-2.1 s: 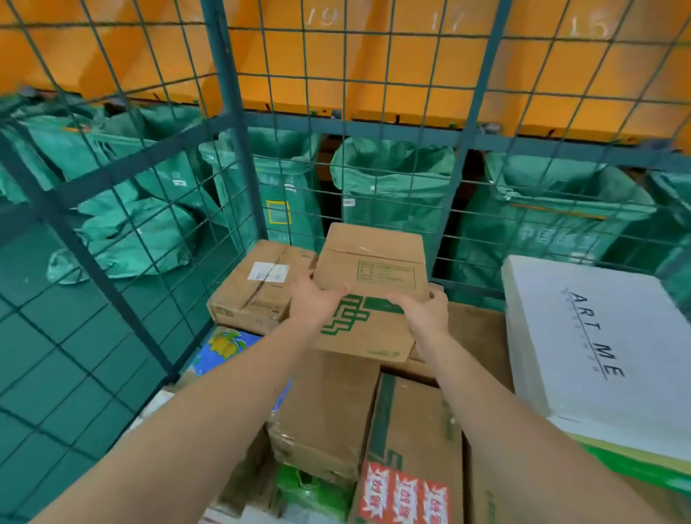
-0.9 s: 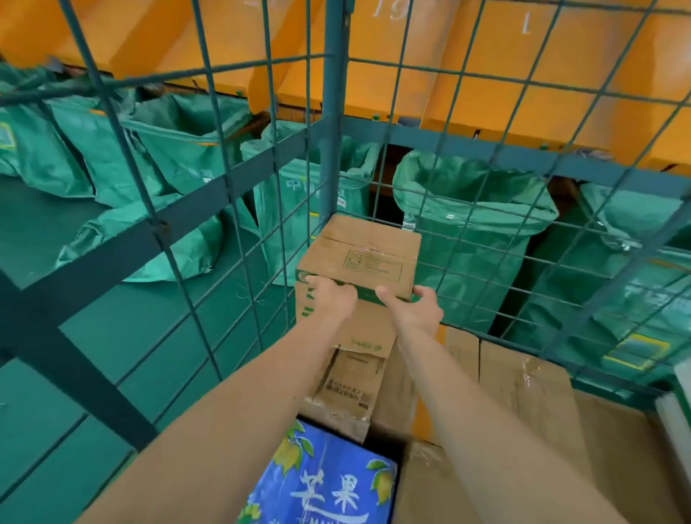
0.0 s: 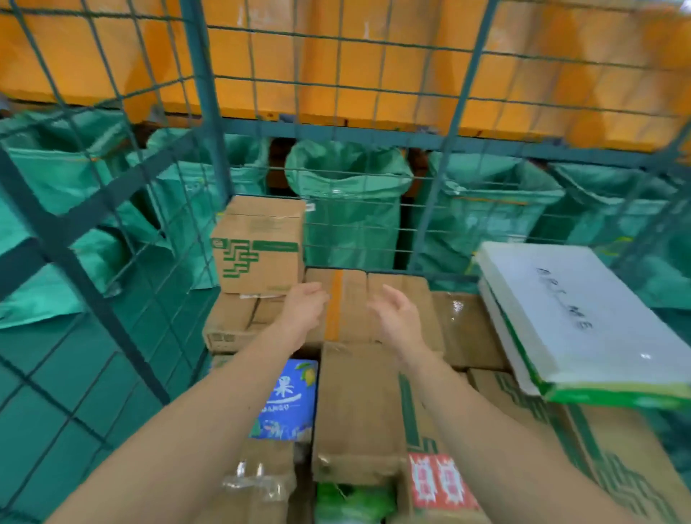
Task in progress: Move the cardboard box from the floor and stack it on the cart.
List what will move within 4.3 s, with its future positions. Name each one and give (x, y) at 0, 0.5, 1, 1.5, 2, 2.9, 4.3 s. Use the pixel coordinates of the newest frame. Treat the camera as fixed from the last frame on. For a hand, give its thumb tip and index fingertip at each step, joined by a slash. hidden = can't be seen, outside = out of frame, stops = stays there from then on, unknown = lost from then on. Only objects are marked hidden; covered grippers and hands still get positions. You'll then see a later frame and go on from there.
left hand: (326, 298)/(323, 288) (567, 462)/(569, 442) unknown
right hand: (370, 305)/(381, 289) outside/(670, 518) unknown

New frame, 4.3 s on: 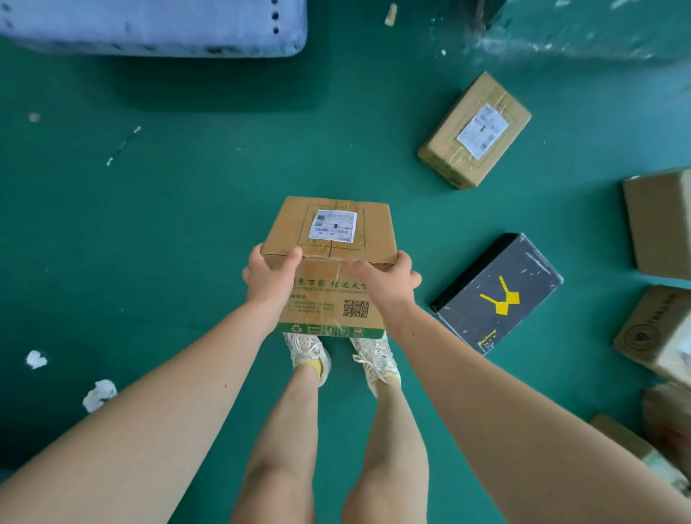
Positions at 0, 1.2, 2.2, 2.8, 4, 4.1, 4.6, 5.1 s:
cardboard box with white label and QR code: (333, 265) outside hidden hidden hidden hidden hidden hidden
left hand: (296, 247)/(265, 243) outside unknown

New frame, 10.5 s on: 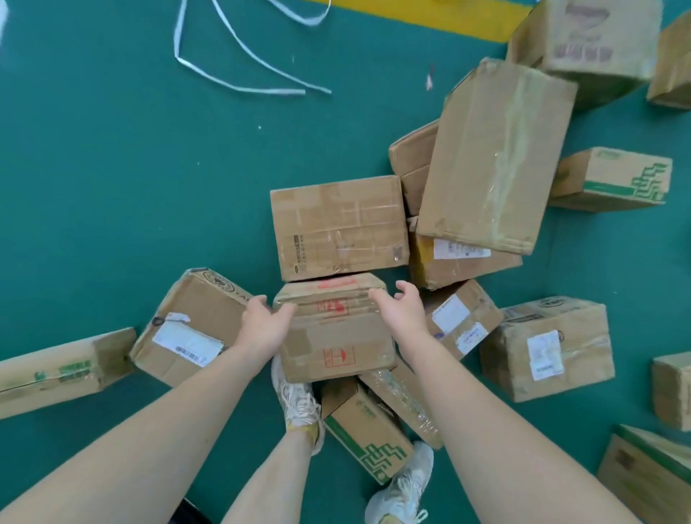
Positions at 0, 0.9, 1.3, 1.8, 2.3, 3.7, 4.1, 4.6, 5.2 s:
taped cardboard box with red print: (335, 327) (332, 357) (360, 465) hidden hidden hidden hidden hidden hidden
left hand: (293, 303)/(264, 296) (287, 363)/(287, 367) outside unknown
right hand: (373, 287)/(398, 279) (352, 348)/(366, 344) outside/(423, 482) unknown

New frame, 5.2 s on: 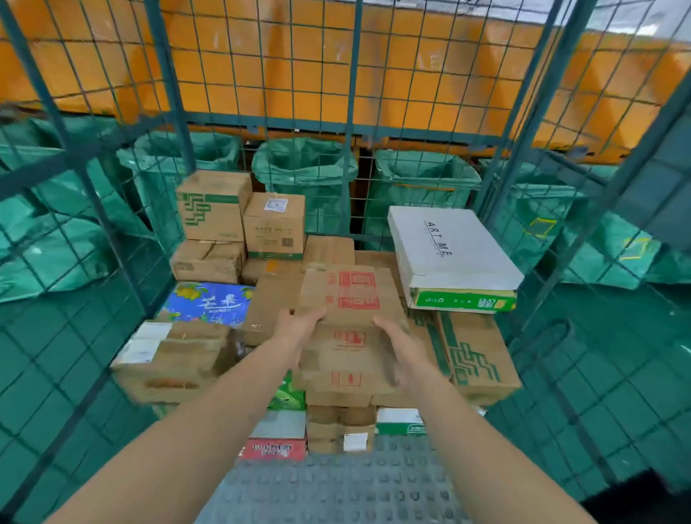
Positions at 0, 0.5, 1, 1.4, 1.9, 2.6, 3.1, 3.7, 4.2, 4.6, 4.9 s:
taped cardboard box with red print: (348, 328) (340, 262) (373, 235) (376, 238) (374, 241) (375, 237) (374, 235) (372, 240) (372, 240) hidden hidden
left hand: (325, 308)/(301, 312) (310, 256)/(298, 268) (358, 219)/(365, 244) (361, 234)/(356, 247) (359, 244)/(358, 251) (365, 243)/(359, 243) (363, 238)/(356, 236) (371, 233)/(368, 235) (458, 301)/(457, 306) outside unknown
right hand: (369, 314)/(379, 321) (380, 249)/(395, 273) (376, 228)/(400, 240) (378, 228)/(397, 234) (382, 239)/(389, 238) (401, 243)/(394, 245) (395, 248)/(390, 241) (395, 245)/(393, 241) (492, 354)/(504, 343) outside unknown

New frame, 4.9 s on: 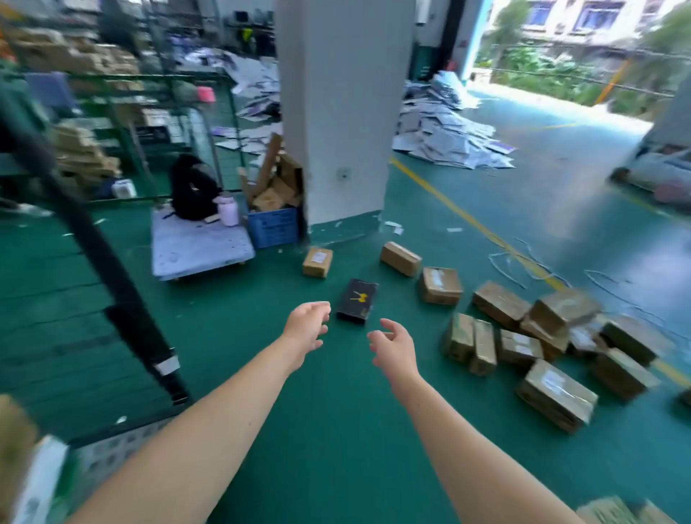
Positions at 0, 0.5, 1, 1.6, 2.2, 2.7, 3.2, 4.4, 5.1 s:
cardboard box with green maze pattern: (605, 513) (605, 513) (605, 513) (605, 513) (605, 513) (605, 513) outside outside outside
left hand: (327, 308)/(332, 309) (505, 302)/(505, 306) (574, 294)/(574, 299) (612, 305)/(607, 310) outside outside (639, 487)/(644, 487) outside outside
right hand: (373, 335)/(378, 320) (549, 338)/(559, 333) (612, 335)/(630, 347) (650, 347)/(670, 369) outside outside outside outside outside

